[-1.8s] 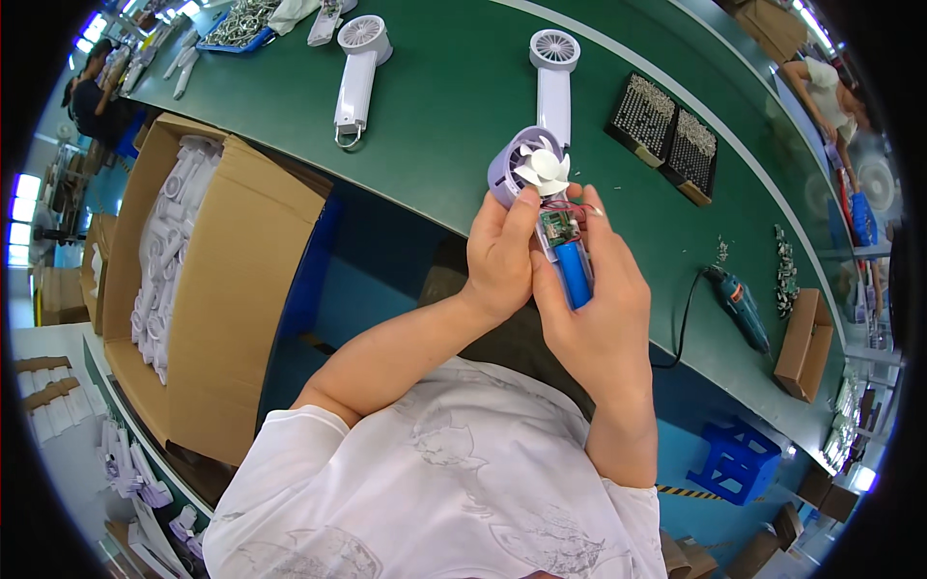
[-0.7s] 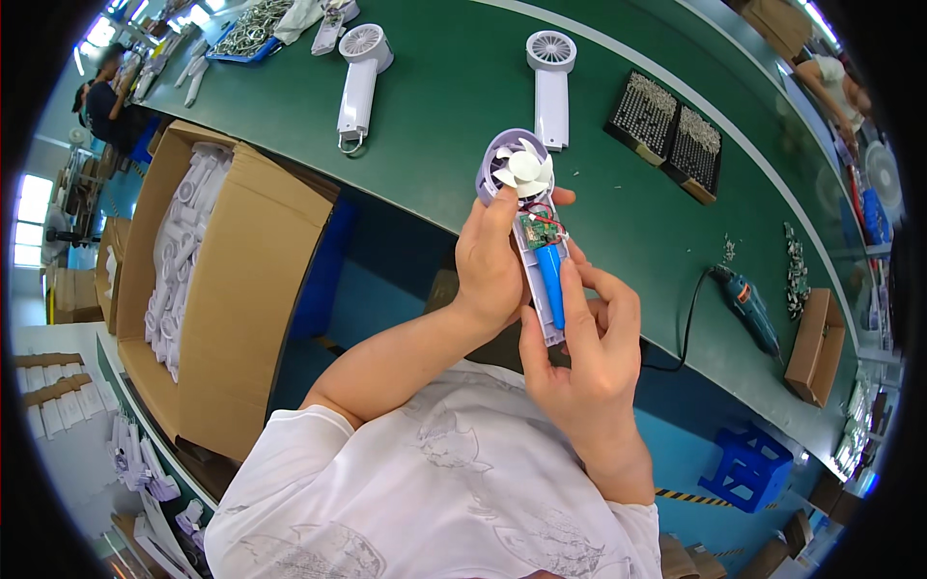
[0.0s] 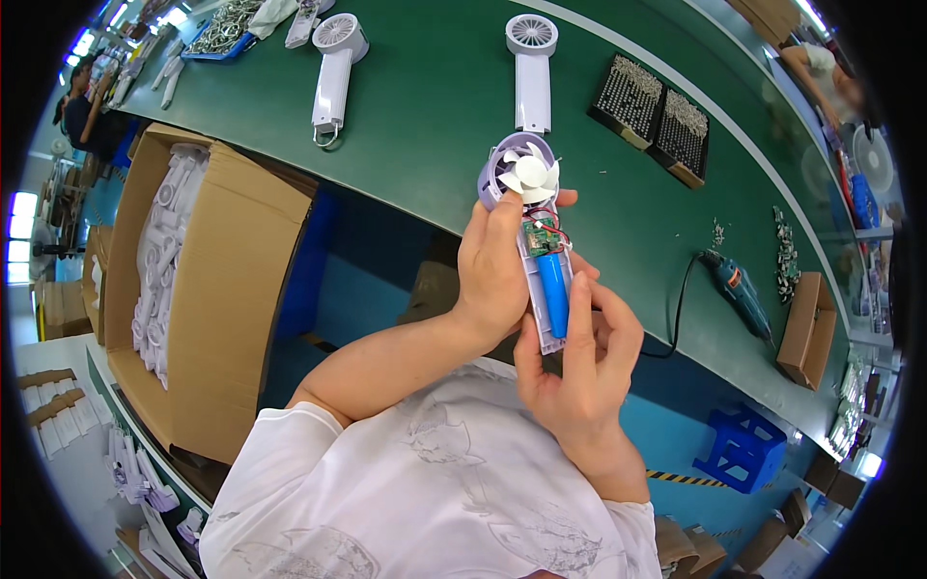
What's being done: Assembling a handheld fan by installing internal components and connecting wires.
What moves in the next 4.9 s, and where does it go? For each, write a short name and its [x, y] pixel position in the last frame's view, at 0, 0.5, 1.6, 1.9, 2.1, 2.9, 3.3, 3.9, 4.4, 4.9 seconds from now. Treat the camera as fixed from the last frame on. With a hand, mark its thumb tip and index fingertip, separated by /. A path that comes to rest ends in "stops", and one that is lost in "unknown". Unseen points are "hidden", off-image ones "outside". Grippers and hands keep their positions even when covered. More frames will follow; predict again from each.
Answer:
open lavender handheld fan with white blades and blue battery: [540, 232] [549, 238] [572, 231] [581, 230] [589, 234] [597, 247] [600, 266] [606, 265] [636, 274] [700, 295]
left hand: [504, 192]/[550, 191] [517, 193]/[547, 194] [548, 186]/[582, 215] [563, 181]/[588, 210] [576, 185]/[597, 213] [591, 198]/[614, 261] [599, 216]/[621, 262] [614, 216]/[625, 232] [648, 243]/[637, 207] [691, 320]/[723, 243]
right hand: [540, 319]/[581, 277] [545, 319]/[577, 284] [547, 303]/[589, 280] [554, 304]/[594, 279] [558, 309]/[597, 283] [671, 265]/[678, 233] [643, 248]/[648, 220] [651, 244]/[651, 218] [681, 277]/[682, 241] [704, 358]/[707, 290]

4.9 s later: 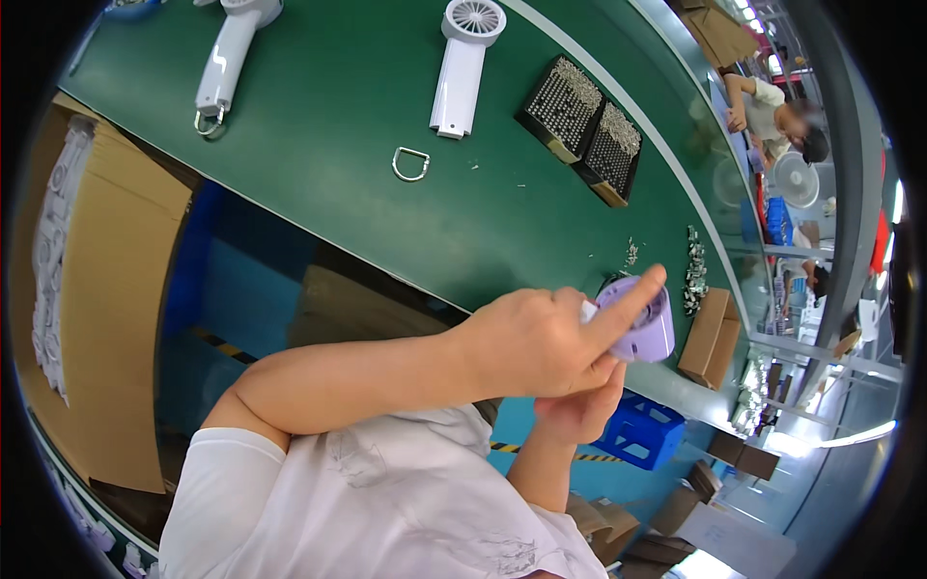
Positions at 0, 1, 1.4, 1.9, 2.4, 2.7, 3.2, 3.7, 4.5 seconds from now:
open lavender handheld fan with white blades and blue battery: [614, 324] [517, 404] [505, 396] [499, 391] [523, 375] [512, 326] [522, 328] [513, 325] [509, 301]
left hand: [605, 351]/[650, 282] [519, 416]/[579, 443] [513, 414]/[577, 438] [509, 430]/[572, 436] [489, 399]/[560, 327] [530, 286]/[536, 249] [540, 280]/[539, 309] [528, 278]/[534, 289] [514, 251]/[520, 245]
right hand: [616, 386]/[617, 311] [538, 401]/[526, 387] [515, 408]/[513, 387] [528, 405]/[525, 374] [552, 314]/[533, 323] [619, 294]/[606, 259] [575, 308]/[588, 262] [560, 300]/[571, 255] [552, 260]/[549, 219]

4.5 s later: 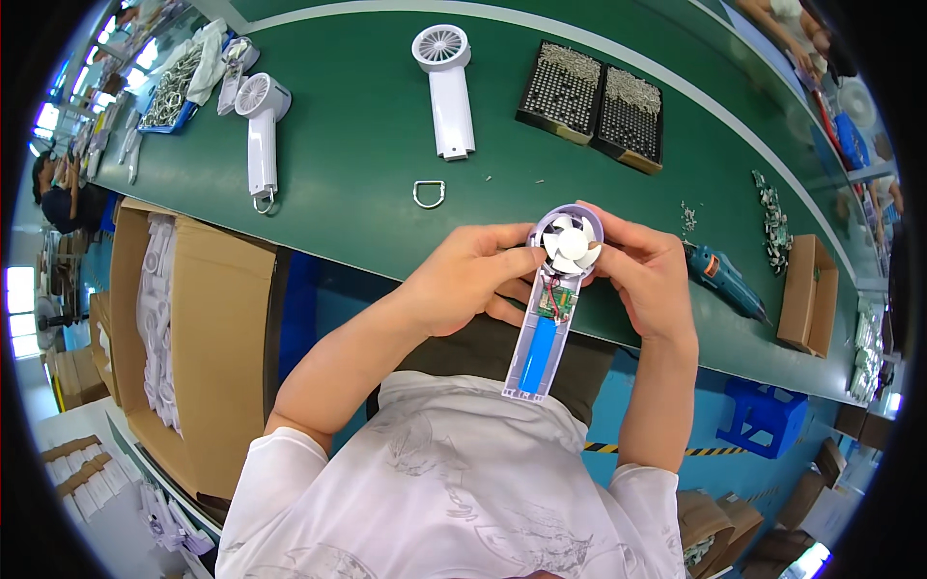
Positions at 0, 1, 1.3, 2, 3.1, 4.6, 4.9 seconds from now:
open lavender handheld fan with white blades and blue battery: [555, 297] [553, 267] [553, 259] [555, 260] [570, 306] [570, 273] [571, 273]
left hand: [542, 247]/[559, 239] [532, 218]/[546, 191] [529, 213]/[535, 180] [529, 218]/[543, 197] [544, 255]/[566, 242] [549, 232]/[561, 212] [551, 233]/[560, 211]
right hand: [589, 247]/[579, 206] [619, 228]/[613, 199] [605, 279]/[606, 252] [559, 269]/[600, 213] [600, 255]/[593, 230] [566, 284]/[578, 261] [588, 293]/[587, 275]

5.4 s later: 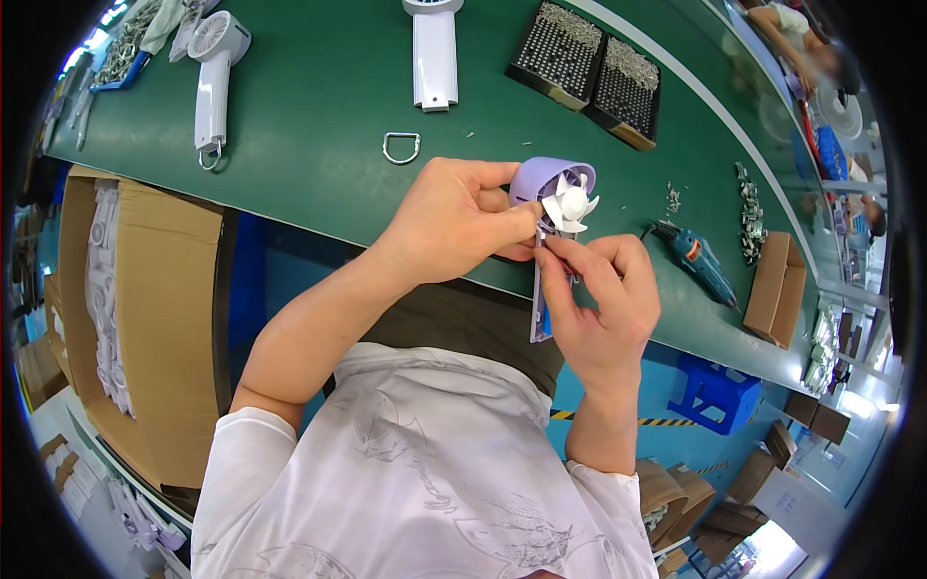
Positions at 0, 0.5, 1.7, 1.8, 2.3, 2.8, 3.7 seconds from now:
open lavender handheld fan with white blades and blue battery: [552, 245] [554, 245] [558, 244] [558, 243] [559, 241] [564, 216] [565, 213]
left hand: [534, 206]/[548, 180] [534, 202]/[547, 184] [541, 209]/[552, 184] [540, 209]/[551, 186] [541, 208]/[553, 185] [543, 192]/[549, 158] [540, 197]/[546, 157]
right hand: [548, 258]/[561, 242] [569, 266]/[576, 254] [574, 264]/[597, 241] [575, 264]/[598, 241] [575, 265]/[598, 244] [578, 243]/[603, 224] [573, 238]/[607, 212]

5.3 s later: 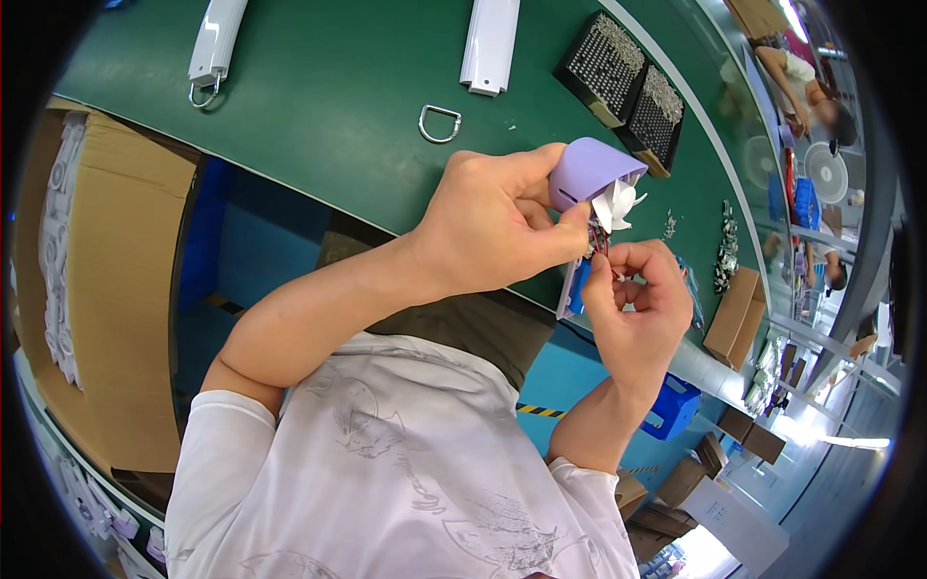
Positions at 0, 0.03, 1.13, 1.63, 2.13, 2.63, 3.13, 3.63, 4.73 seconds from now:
left hand: [582, 214]/[571, 194] [580, 214]/[570, 194] [582, 215]/[574, 192] [566, 211]/[574, 180] [567, 194]/[572, 152] [563, 190]/[563, 146] [558, 195]/[563, 149] [562, 191]/[567, 144] [570, 200]/[572, 153]

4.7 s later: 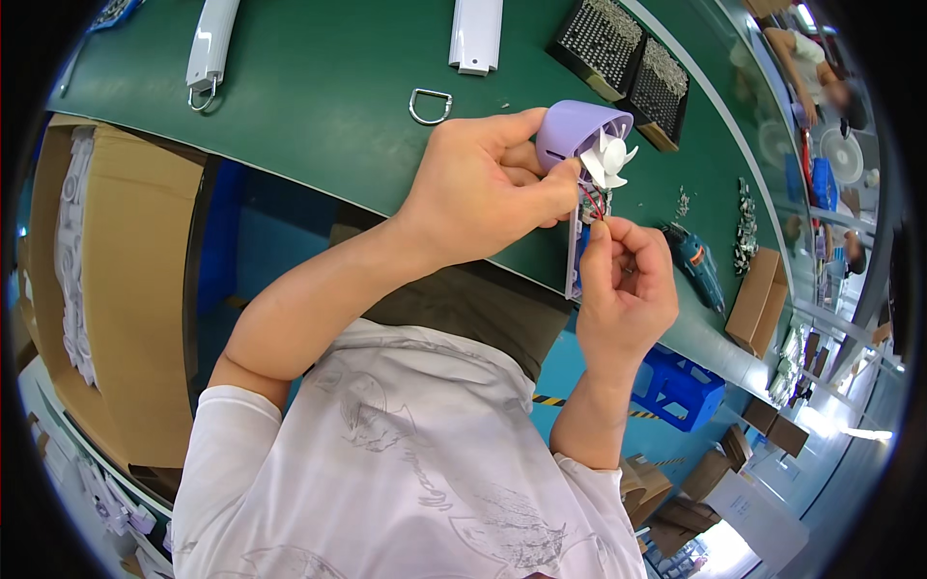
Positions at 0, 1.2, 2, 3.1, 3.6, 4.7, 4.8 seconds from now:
open lavender handheld fan with white blades and blue battery: [588, 198] [586, 198] [580, 200] [575, 196] [578, 195] [763, 155] [813, 148]
left hand: [569, 175]/[569, 127] [565, 170]/[558, 127] [551, 160]/[553, 118] unknown
right hand: [590, 231]/[601, 225] [591, 229]/[599, 225] [589, 256]/[626, 235] [550, 256]/[615, 212] [553, 258]/[617, 217] [754, 235]/[790, 224] [813, 217]/[834, 208]

